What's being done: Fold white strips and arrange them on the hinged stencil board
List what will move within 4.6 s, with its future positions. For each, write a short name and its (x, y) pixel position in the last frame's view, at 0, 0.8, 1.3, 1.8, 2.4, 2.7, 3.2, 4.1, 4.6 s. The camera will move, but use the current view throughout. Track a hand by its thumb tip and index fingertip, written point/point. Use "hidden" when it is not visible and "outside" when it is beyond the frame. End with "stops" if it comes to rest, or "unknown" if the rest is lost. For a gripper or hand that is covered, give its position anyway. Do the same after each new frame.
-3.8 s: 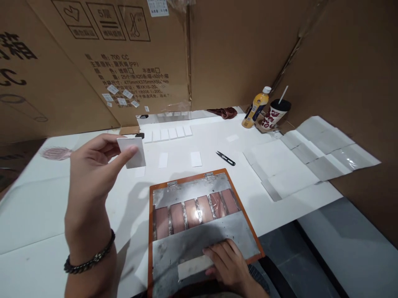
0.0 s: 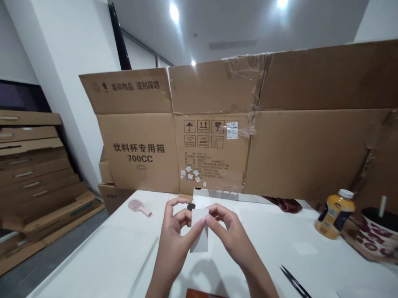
white rectangular strip: (200, 230) (202, 215) (200, 212) (205, 211) (198, 209) (197, 214) (195, 218) (206, 208) (205, 211)
left hand: (203, 216)/(185, 203) (206, 214)/(193, 201) (204, 214)/(192, 200) (207, 218)/(196, 201) (201, 209)/(187, 197) (200, 208)/(185, 196) (201, 212)/(201, 209) (212, 219)/(203, 217) (193, 204)/(193, 205)
right hand: (205, 216)/(204, 220) (209, 194)/(202, 211) (203, 203)/(203, 206) (211, 195)/(207, 197) (203, 209)/(202, 208) (209, 195)/(205, 202) (206, 199)/(201, 200) (212, 194)/(209, 198) (207, 202)/(209, 207)

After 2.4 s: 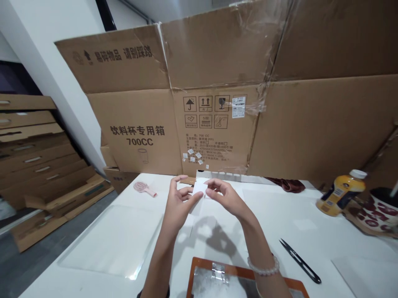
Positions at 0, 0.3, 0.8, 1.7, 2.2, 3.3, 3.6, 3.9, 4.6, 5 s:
white rectangular strip: (200, 190) (199, 195) (196, 199) (208, 189) (207, 192) outside outside outside outside outside
left hand: (203, 191)/(187, 178) (202, 190)/(186, 178) (203, 193)/(202, 190) (214, 200)/(204, 198) (194, 186)/(194, 186) outside outside outside outside outside
right hand: (205, 190)/(203, 189) (211, 177)/(206, 184) (207, 181)/(202, 181) (214, 176)/(211, 180) (208, 183)/(211, 188) (229, 272)/(232, 281) (286, 279)/(288, 283) outside outside outside

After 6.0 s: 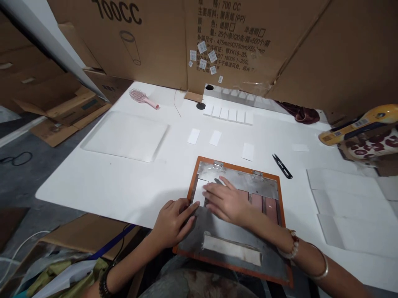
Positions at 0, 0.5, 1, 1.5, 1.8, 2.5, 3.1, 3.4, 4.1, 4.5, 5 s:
white rectangular strip: (248, 151) (248, 151) (248, 151) (248, 148) (256, 142) (258, 132) (258, 130) (256, 127) (219, 191) (217, 196) (216, 196)
left hand: (191, 216)/(199, 203) (194, 219)/(198, 207) (194, 215)/(193, 212) (211, 169)/(211, 174) (246, 152)/(239, 145) (255, 133)/(242, 134) (254, 140)/(245, 121) (247, 122)/(236, 111) (202, 221)/(208, 217) (203, 226)/(210, 218) (208, 221)/(214, 208)
right hand: (208, 205)/(202, 197) (202, 206)/(195, 192) (207, 186)/(201, 171) (242, 157)/(245, 142) (242, 158)/(251, 128) (255, 132)/(248, 116) (264, 128)/(263, 133) (260, 129)/(259, 132) (218, 182)/(219, 185) (216, 186)/(216, 189) (215, 185)/(215, 187)

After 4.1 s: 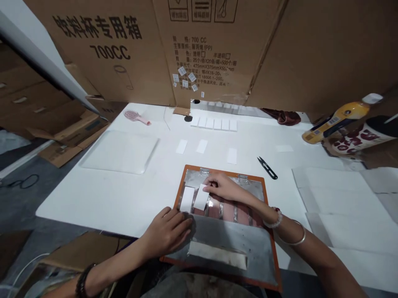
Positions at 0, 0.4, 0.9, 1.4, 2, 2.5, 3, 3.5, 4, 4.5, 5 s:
white rectangular strip: (201, 147) (201, 147) (201, 147) (201, 147) (201, 147) (201, 147) (201, 147) (197, 150) (206, 142) (214, 139) (217, 139)
left hand: (188, 228)/(194, 224) (190, 234)/(196, 225) (194, 228)/(200, 215) (193, 227)/(202, 215) (193, 227)/(204, 215) (193, 230)/(201, 219) (193, 224)/(194, 223) (187, 208)/(194, 207) (200, 146)/(199, 145) (208, 142)/(207, 141) (209, 137)/(210, 137)
right hand: (202, 189)/(204, 192) (201, 193)/(203, 196) (201, 192)/(202, 194) (210, 213)/(205, 205) (208, 217)/(203, 203) (200, 216)/(196, 204) (198, 153)/(201, 145) (198, 141)/(199, 139) (210, 136)/(209, 135) (221, 129)/(219, 128) (225, 132)/(223, 131)

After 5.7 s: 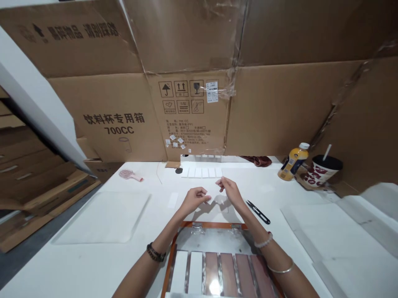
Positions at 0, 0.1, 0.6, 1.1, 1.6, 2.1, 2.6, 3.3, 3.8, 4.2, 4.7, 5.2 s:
white rectangular strip: (213, 192) (212, 194) (207, 194) (211, 193) (213, 193) (214, 193) (220, 265) (219, 267) (219, 269) (219, 270) (216, 269) (216, 269)
left hand: (210, 194)/(210, 193) (210, 193)/(210, 193) (206, 189)/(208, 189) (209, 192)/(210, 193) (212, 196)/(213, 196) (211, 195)/(211, 195) outside outside outside outside outside outside
right hand: (215, 181)/(214, 181) (213, 184)/(213, 183) (209, 195)/(208, 188) (214, 184)/(213, 183) (215, 182)/(215, 181) (216, 185)/(216, 186) (221, 251)/(219, 251) (219, 252)/(218, 252) (218, 254)/(219, 254) (218, 253)/(218, 252) outside/(219, 287) (219, 296)/(210, 270)

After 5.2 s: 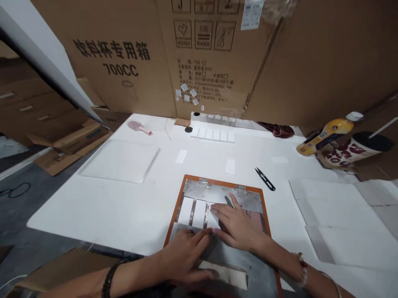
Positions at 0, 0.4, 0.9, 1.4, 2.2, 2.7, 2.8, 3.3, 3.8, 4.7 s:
white rectangular strip: (181, 156) (181, 156) (180, 156) (196, 156) (221, 147) (223, 156) (230, 172) (232, 212) (232, 214) (231, 216)
left hand: (214, 284)/(213, 242) (182, 159)/(177, 154) (182, 158)/(177, 153) (198, 152)/(196, 151) (216, 150)/(215, 151) (210, 146)/(208, 146) (208, 155)/(203, 146) (228, 262)/(230, 255) (227, 258)/(234, 246) (228, 256)/(234, 246)
right hand: (213, 231)/(208, 213) (209, 250)/(202, 223) (212, 252)/(205, 229) (224, 184)/(219, 178) (226, 134)/(224, 134) (227, 146)/(227, 152) (234, 159)/(235, 165) (235, 200)/(232, 199) (234, 203)/(232, 204) (232, 204)/(231, 206)

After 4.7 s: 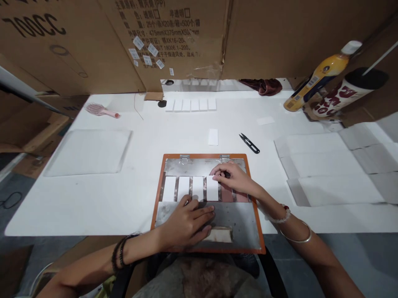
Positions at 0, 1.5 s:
right hand: (212, 177)/(212, 179) (211, 188)/(211, 188)

